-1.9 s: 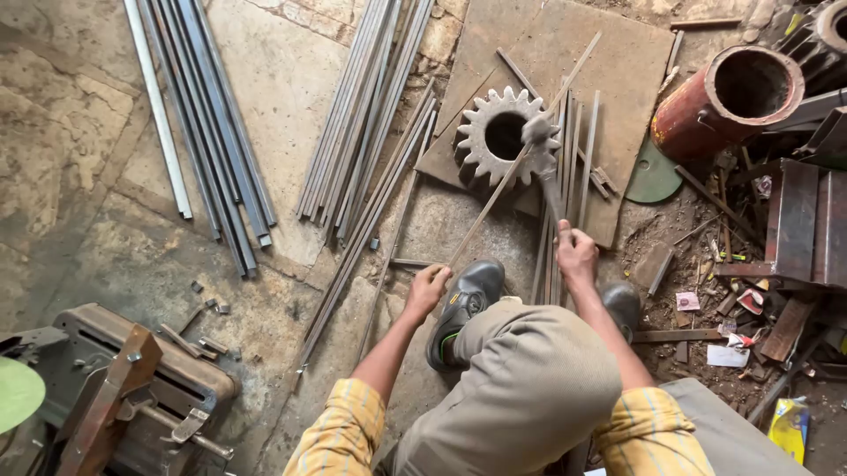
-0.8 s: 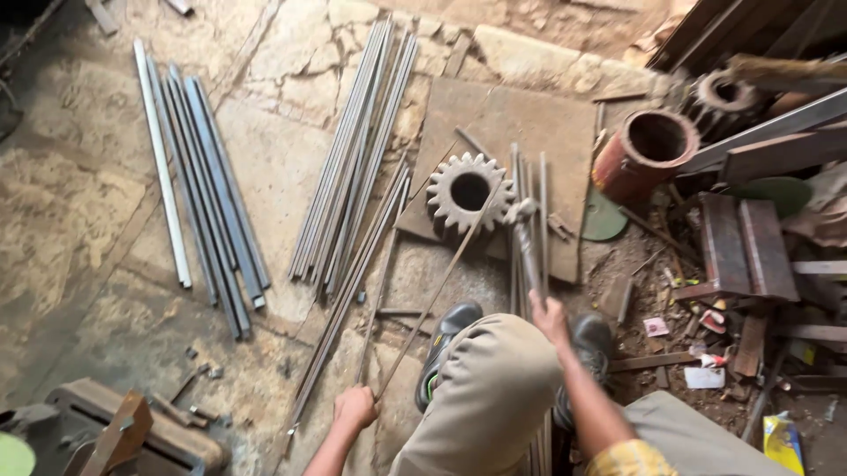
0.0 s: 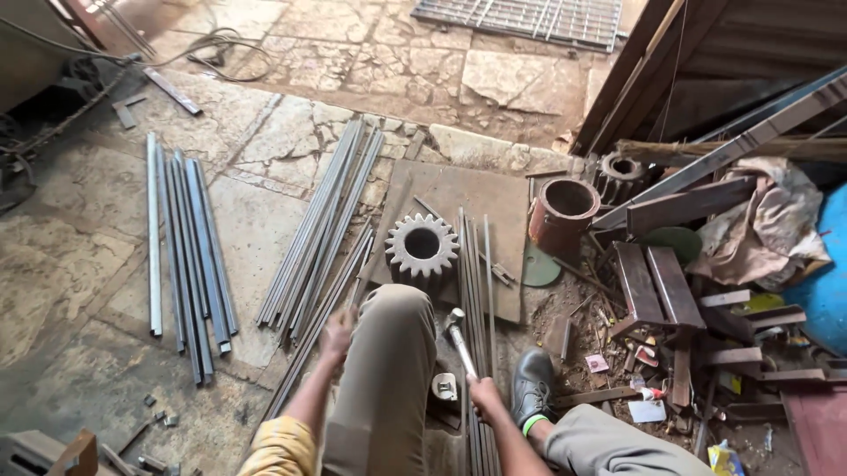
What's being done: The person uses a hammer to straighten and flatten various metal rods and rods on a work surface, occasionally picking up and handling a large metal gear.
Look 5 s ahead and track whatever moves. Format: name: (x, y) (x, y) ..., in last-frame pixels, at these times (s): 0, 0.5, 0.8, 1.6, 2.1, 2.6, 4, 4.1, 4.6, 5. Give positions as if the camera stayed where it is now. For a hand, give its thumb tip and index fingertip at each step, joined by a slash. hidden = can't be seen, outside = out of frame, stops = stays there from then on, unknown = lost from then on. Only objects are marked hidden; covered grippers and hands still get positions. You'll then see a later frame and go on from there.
hammer: (463, 352) (463, 348) (463, 349) (454, 332) (449, 322) hidden (460, 321) (471, 292) (451, 255) (457, 234)
thin square metal rod: (355, 294) (201, 91) (290, 104) (378, 283) (399, 236) (397, 185) (418, 241) (418, 250) (395, 322) (391, 334)
left hand: (353, 304)/(353, 310) (250, 136)/(265, 158) (334, 118)/(336, 121) (342, 343)/(351, 341) (384, 295)/(390, 306) (429, 223)/(454, 223) (382, 319)/(387, 330) (372, 342)/(375, 360) (332, 426)/(323, 453) (320, 452)/outside
right hand: (465, 369)/(468, 391) (461, 366)/(467, 383) (465, 370)/(474, 386) (461, 380)/(469, 384) (457, 402)/(467, 400) (461, 411)/(470, 416) (471, 364)/(469, 379) (476, 332)/(471, 347) (458, 277)/(461, 296) (460, 265)/(457, 281)

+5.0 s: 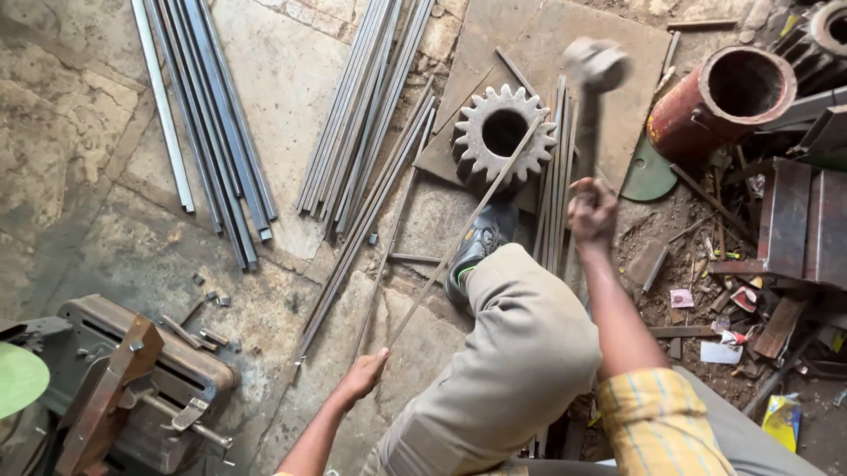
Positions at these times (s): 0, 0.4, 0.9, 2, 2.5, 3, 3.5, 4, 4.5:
hammer: (589, 132) (592, 216) (600, 275) (585, 259) (614, 297) (625, 308) (613, 326) stops
thin square metal rod: (463, 235) (453, 254) (401, 174) (376, 89) (401, 106) stops
thin square metal rod: (581, 201) (581, 201) (581, 201) (581, 201) (581, 201) (581, 201) (583, 226) (613, 151) (623, 87)
left hand: (386, 350)/(374, 375) (379, 360)/(367, 386) (387, 230)/(387, 254) (385, 176)/(375, 164) (557, 121)/(555, 100) (716, 182)/(714, 151) (755, 99)/outside (660, 170)/(626, 160) (633, 120)/(650, 136)
right hand: (587, 184)/(571, 200) (598, 240)/(576, 262) (574, 291)/(561, 311) (556, 305)/(553, 317) (558, 313)/(557, 321) (553, 312)/(554, 316) (555, 287)/(544, 288) (598, 152)/(594, 140) (644, 118)/(605, 118)

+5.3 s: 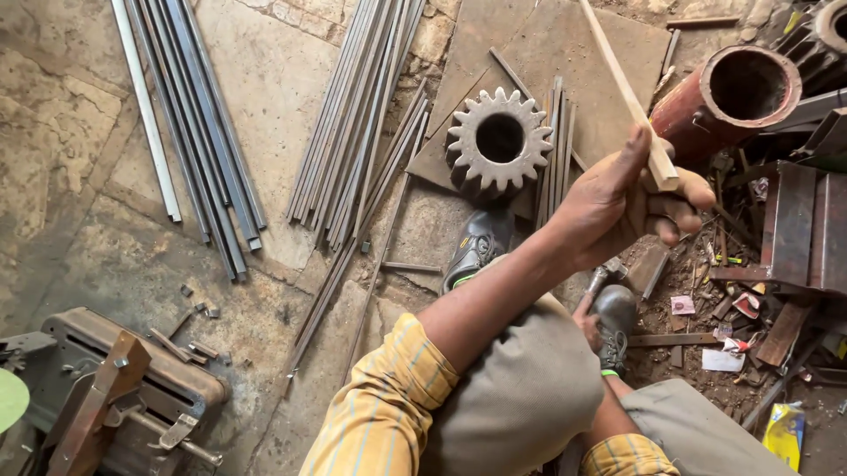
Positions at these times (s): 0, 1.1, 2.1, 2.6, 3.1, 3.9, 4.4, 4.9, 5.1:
hammer: (592, 294) (623, 234) (540, 191) (552, 214) (545, 195) (632, 181) (586, 133) (547, 196) (546, 203)
thin square metal rod: (625, 90) (541, 123) (520, 143) (542, 156) (634, 134) (534, 137) (507, 167) (478, 203) (483, 159)
left hand: (630, 130)/(674, 176) (485, 208)/(485, 217) (462, 243)/(460, 252) (516, 232)/(523, 245) (623, 145)/(659, 165) (471, 226)/(473, 235) (439, 268)/(443, 274) (408, 313)/(410, 320) (423, 278)/(423, 279)
right hand: (548, 314)/(578, 299) (617, 266)/(611, 262) (554, 222)/(556, 218) (558, 248)/(556, 252) (550, 262)/(549, 274) (622, 241)/(596, 242) (595, 189)/(577, 204) (554, 232)/(552, 248) (553, 237)/(556, 258)

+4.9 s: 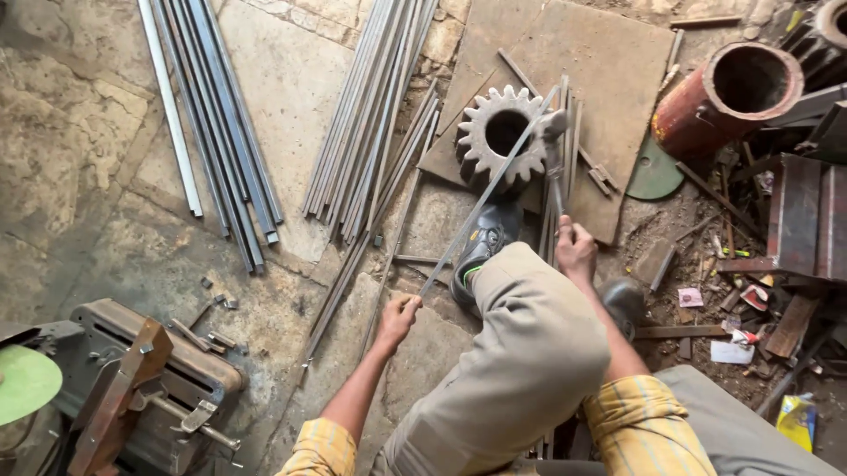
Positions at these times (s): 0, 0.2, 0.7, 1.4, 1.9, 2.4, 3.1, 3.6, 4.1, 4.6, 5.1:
hammer: (556, 181) (552, 188) (553, 197) (559, 205) (551, 182) (556, 189) (564, 209) (669, 144) (569, 190) (565, 158) (564, 176)
thin square metal rod: (487, 192) (494, 148) outside (594, 99) (676, 129) (669, 119) (545, 133) (533, 141) (527, 142) (610, 145) (641, 149)
left hand: (417, 299)/(419, 306) (432, 263)/(432, 264) outside (598, 147)/(600, 128) (675, 178)/(726, 178) (675, 162)/(702, 198) (531, 172)/(539, 194) (460, 261)/(458, 266) (464, 259)/(461, 269) (597, 157)/(620, 178) (634, 155)/(662, 186)
right hand: (563, 219)/(561, 235) (562, 224)/(564, 245) (564, 226)/(564, 241) (566, 229)/(565, 244) (568, 232)/(565, 246) (569, 235)/(562, 255) (578, 248)/(566, 279) (640, 212)/(609, 219) (572, 224)/(568, 252) stops

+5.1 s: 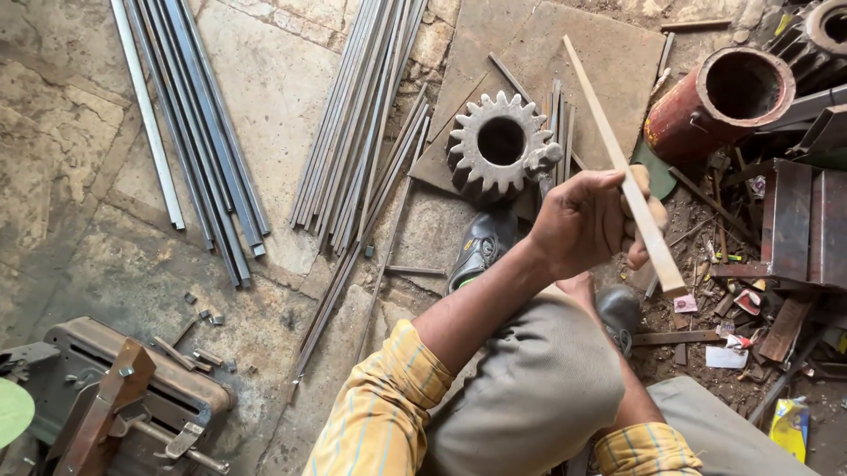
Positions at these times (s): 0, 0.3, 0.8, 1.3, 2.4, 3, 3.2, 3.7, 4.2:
hammer: (547, 188) (548, 168) (617, 174) (567, 154) (558, 192) (556, 181) (556, 183) (566, 183) (588, 200)
thin square metal rod: (619, 165) (596, 151) (525, 138) (483, 211) (485, 202) (482, 192) (481, 193) (467, 191) (475, 212)
left hand: (613, 171)/(641, 201) (586, 153)/(627, 172) (466, 226)/(466, 243) (432, 292)/(431, 306) (447, 269)/(434, 268) (478, 201)/(474, 206) (476, 201)/(472, 207) (468, 202)/(459, 198) (471, 196)/(460, 186)
right hand: (559, 233)/(549, 262) (566, 243)/(555, 273) (618, 233)/(597, 250) (575, 200)/(566, 222) (573, 229)/(572, 255) (572, 219)/(572, 244) (572, 218)/(572, 248) (580, 220)/(579, 251) (592, 234)/(596, 207)

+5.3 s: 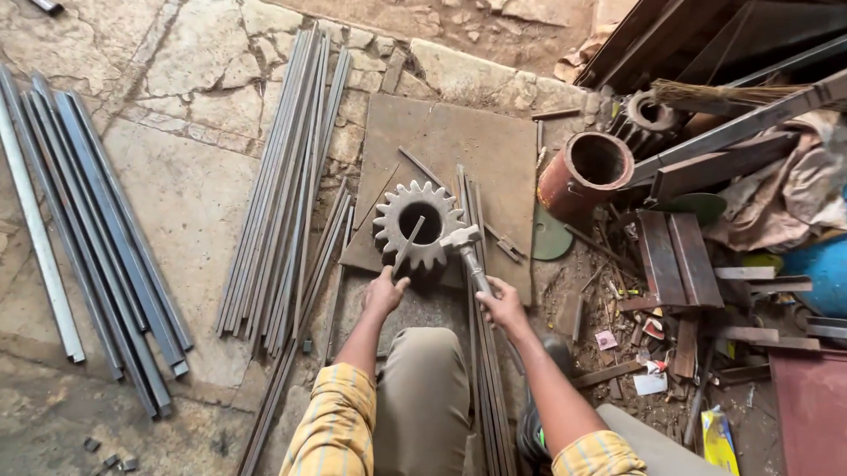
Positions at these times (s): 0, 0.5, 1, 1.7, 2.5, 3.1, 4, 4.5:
hammer: (478, 275) (479, 269) (476, 274) (479, 280) (480, 281) (480, 282) (490, 289) (484, 296)
left hand: (407, 280)/(390, 271) (390, 276)/(385, 274) (387, 279)/(384, 278) (397, 279)/(387, 274) stops
right hand: (477, 298)/(481, 280) (484, 287)/(486, 270) (479, 295)/(481, 280) (479, 297)/(482, 283) (479, 299)/(484, 285) (480, 298)/(484, 285) (493, 284)/(486, 281) (483, 289)/(472, 290)

